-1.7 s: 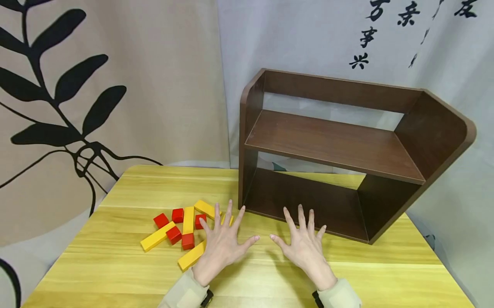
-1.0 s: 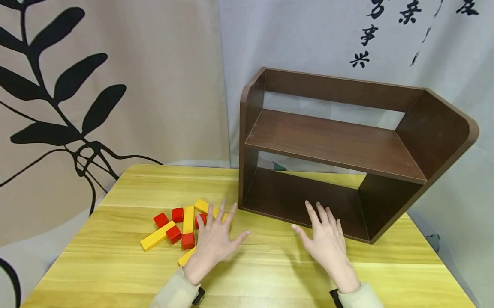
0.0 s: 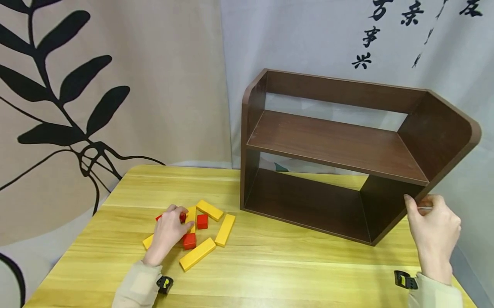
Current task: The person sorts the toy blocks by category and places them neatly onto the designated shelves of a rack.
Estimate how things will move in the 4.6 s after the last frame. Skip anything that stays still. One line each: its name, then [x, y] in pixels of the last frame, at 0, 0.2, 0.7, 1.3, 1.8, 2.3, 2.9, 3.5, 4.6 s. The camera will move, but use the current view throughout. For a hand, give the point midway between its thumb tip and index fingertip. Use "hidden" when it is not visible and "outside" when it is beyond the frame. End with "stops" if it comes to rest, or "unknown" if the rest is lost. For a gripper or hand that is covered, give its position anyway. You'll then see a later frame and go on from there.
yellow rectangular block: [191, 218] [191, 218] [196, 218] [195, 217] [196, 211] [203, 201] [230, 191] [277, 171] [333, 156]
left hand: [187, 218] [188, 221] [191, 220] [187, 220] [187, 214] [194, 205] [219, 196] [263, 177] [324, 163]

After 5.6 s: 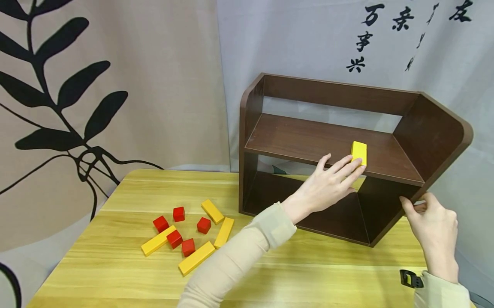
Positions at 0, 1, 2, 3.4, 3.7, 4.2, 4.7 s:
yellow rectangular block: [224, 233] [224, 233] [224, 233] [226, 232] [229, 231] [230, 229] [240, 224]
left hand: [355, 178] [345, 191] [247, 218] [223, 229] [224, 234] [223, 232] [232, 227]

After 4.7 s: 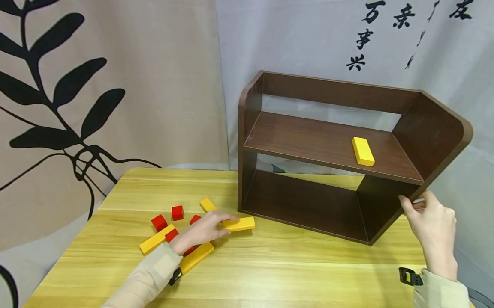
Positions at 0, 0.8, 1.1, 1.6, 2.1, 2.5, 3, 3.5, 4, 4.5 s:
yellow rectangular block: [239, 224] [268, 201] [282, 190] [301, 171] [313, 156] [321, 154] [322, 155] [328, 151] [332, 148] [339, 147]
left hand: [231, 226] [258, 205] [271, 194] [290, 177] [303, 161] [310, 161] [313, 160] [318, 165] [329, 170] [332, 170]

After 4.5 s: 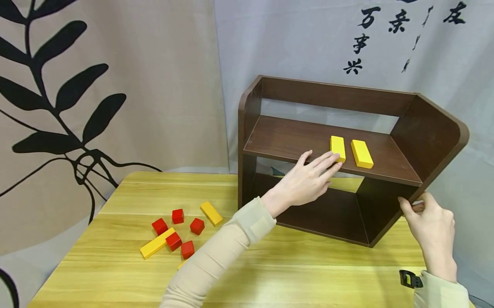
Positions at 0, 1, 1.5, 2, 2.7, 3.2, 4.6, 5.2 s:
yellow rectangular block: [211, 213] [211, 213] [211, 213] [211, 213] [218, 213] [221, 214] [234, 207] [249, 201]
left hand: [331, 172] [302, 188] [251, 202] [218, 204] [210, 208] [209, 213] [216, 205] [229, 198]

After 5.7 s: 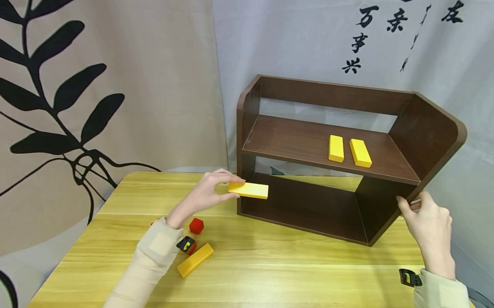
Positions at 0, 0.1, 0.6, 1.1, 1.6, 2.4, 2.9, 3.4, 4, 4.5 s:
yellow rectangular block: [249, 190] [251, 187] [266, 168] [277, 154] [285, 151] [298, 150] [304, 147] [311, 144] stops
left hand: [237, 190] [239, 187] [254, 170] [265, 159] [273, 157] [288, 165] [297, 166] [307, 168] [312, 169] [312, 168]

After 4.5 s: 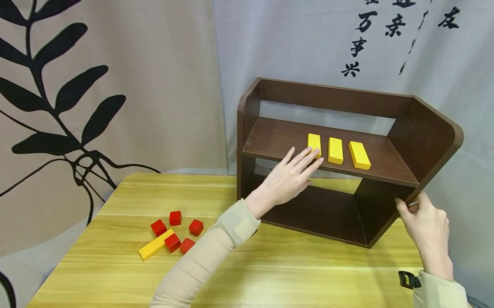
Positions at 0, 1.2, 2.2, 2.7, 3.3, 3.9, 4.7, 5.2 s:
yellow rectangular block: [201, 260] [201, 260] [198, 261] [207, 257] [213, 253] [216, 252] [233, 225] [252, 204]
left hand: [312, 170] [224, 226] [201, 256] [204, 256] [204, 254] [206, 253] [222, 228] [240, 207]

